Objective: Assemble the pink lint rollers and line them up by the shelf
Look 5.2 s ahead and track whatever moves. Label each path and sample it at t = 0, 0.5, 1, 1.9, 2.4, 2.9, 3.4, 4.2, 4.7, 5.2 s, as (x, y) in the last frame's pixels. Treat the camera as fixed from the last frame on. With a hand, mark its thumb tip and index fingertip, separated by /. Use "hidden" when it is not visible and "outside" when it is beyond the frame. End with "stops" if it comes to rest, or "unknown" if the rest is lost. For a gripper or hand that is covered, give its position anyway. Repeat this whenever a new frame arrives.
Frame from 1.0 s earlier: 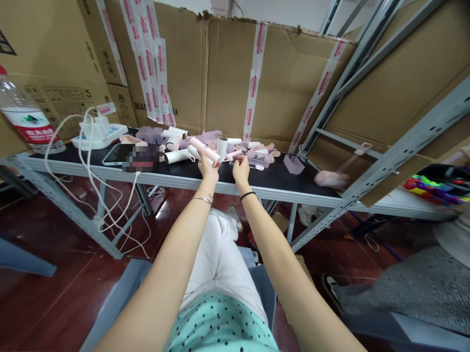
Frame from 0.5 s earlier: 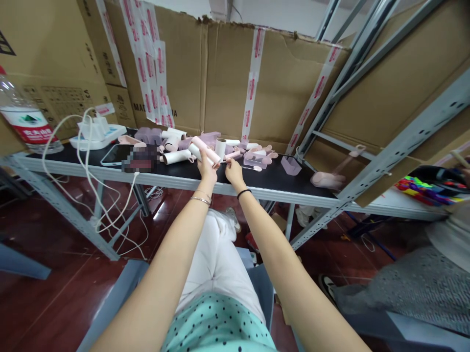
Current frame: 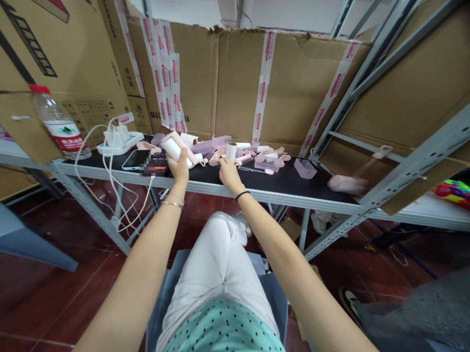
pink lint roller head with white roll: (178, 149) (183, 149) (183, 149) (183, 150) (176, 156) (172, 156) (182, 154) (239, 147) (250, 164) (253, 166)
translucent purple roller cover: hidden hidden hidden hidden hidden hidden hidden (251, 160) (264, 167) (257, 168)
left hand: (186, 147)/(177, 147) (193, 153)/(183, 153) (194, 153)/(185, 152) (194, 153)/(183, 152) (182, 152)/(173, 153) (175, 152)/(167, 154) (186, 151)/(178, 151) (247, 147)/(238, 136) (247, 158)/(241, 150) (251, 164)/(244, 155)
right hand: (224, 168)/(217, 162) (211, 169)/(210, 158) (212, 164)/(213, 156) unknown

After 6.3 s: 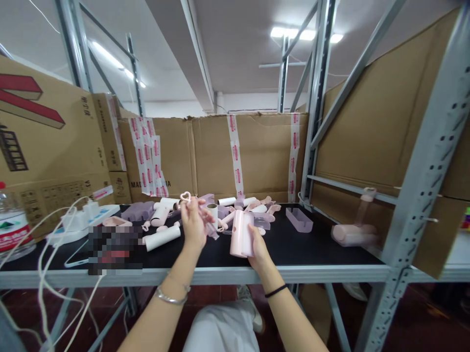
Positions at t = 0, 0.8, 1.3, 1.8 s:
pink lint roller head with white roll: (242, 234) (242, 237) (246, 238) (316, 248)
translucent purple roller cover: (247, 235) (247, 238) (250, 239) (317, 253)
roller handle with heart loop: (198, 212) (222, 204) (237, 203) (308, 212)
left hand: (197, 195)/(194, 201) (231, 197)/(226, 209) (246, 201)/(238, 212) (294, 228)/(276, 210)
right hand: (245, 223)/(237, 223) (245, 225)/(236, 226) (248, 223)/(240, 223) (312, 255)/(324, 249)

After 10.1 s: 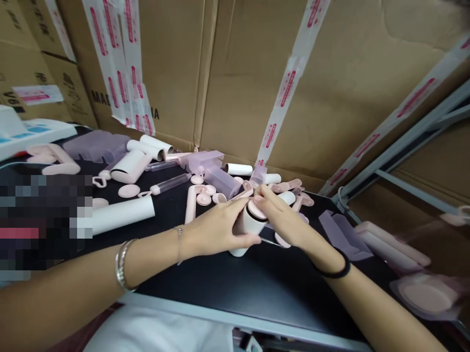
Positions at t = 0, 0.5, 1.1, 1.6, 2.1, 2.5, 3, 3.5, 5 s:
white adhesive paper roll: (247, 231) (247, 228) (242, 221) (243, 216) (235, 196) (232, 195) (234, 196) (238, 205) (267, 204)
round pink end cap: (256, 209) (256, 212) (249, 201) (250, 197) (222, 176) (218, 180) (220, 179) (228, 182) (278, 181)
round pink end cap: (283, 241) (283, 241) (283, 241) (282, 229) (275, 212) (287, 206) (254, 220) (248, 234) (255, 234)
left hand: (258, 239)/(257, 201) (253, 245)/(258, 199) (257, 236)/(263, 203) (257, 229)/(261, 199) (242, 189)/(233, 179) (234, 183)/(227, 183) (238, 186)/(229, 183) (242, 193)/(233, 189) (251, 204)/(247, 187)
right hand: (254, 194)/(258, 205) (245, 206)/(249, 206) (288, 192)/(281, 203) (279, 235)/(287, 237) (275, 219)/(273, 212) (282, 209)/(277, 205) (251, 227)/(263, 212) (245, 245)/(249, 207) (243, 230)/(258, 181)

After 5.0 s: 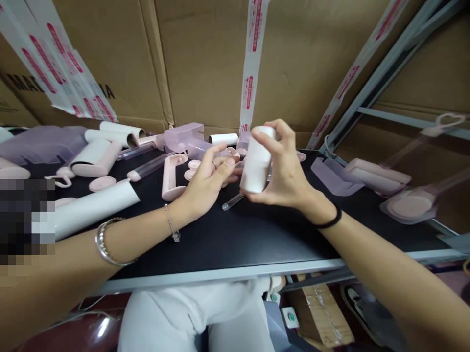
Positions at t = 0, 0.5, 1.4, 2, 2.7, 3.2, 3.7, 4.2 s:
white adhesive paper roll: (257, 160) (251, 160) (246, 168) stops
round pink end cap: (264, 132) (254, 135) (250, 147) stops
clear-handled screwdriver: (234, 201) (234, 201) (250, 215) (256, 215) (246, 211) stops
translucent purple roller cover: (271, 173) (271, 173) (271, 173) (271, 173) (271, 173) (274, 177) (290, 189) (311, 192)
left hand: (240, 159)/(232, 147) (237, 176)/(241, 165) (234, 182)/(243, 178) (243, 212)/(250, 212) (240, 193)/(245, 186) (233, 181)/(235, 154) (231, 181)/(232, 155) (229, 182)/(229, 162)
right hand: (238, 193)/(242, 134) (237, 198)/(238, 144) (246, 164)/(235, 145) (253, 162)/(240, 146) (277, 147)/(271, 140) (265, 166)/(257, 158) (267, 187)/(270, 169) (244, 154)/(247, 121)

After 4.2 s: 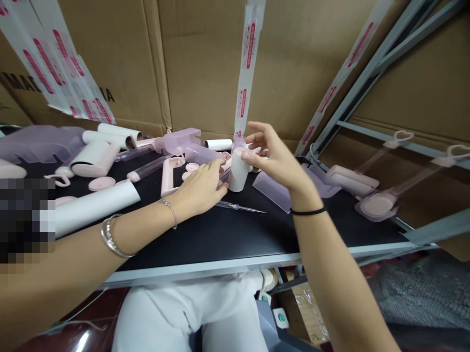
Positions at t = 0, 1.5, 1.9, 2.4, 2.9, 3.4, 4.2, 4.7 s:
white adhesive paper roll: (239, 169) (242, 169) (243, 170) (243, 170) (243, 170) (245, 169) (229, 159) (211, 148)
round pink end cap: (243, 152) (245, 151) (248, 151) (248, 151) (248, 151) (249, 150) (229, 147) (213, 124)
pink roller bracket: (223, 169) (223, 169) (223, 169) (223, 169) (218, 170) (237, 116) (251, 166) (235, 140)
left hand: (225, 183)/(225, 165) (217, 175)/(232, 152) (221, 172)/(228, 139) (173, 128)/(171, 89) (206, 179)/(205, 179) (209, 159)/(221, 159) (240, 168)/(232, 154) (220, 134)/(218, 149)
right hand: (239, 158)/(242, 129) (235, 154)/(236, 144) (242, 151)/(246, 127) (239, 154)/(248, 127) (247, 146)/(254, 128) (246, 146)/(249, 128) (236, 148)/(230, 144) (223, 132)/(219, 144)

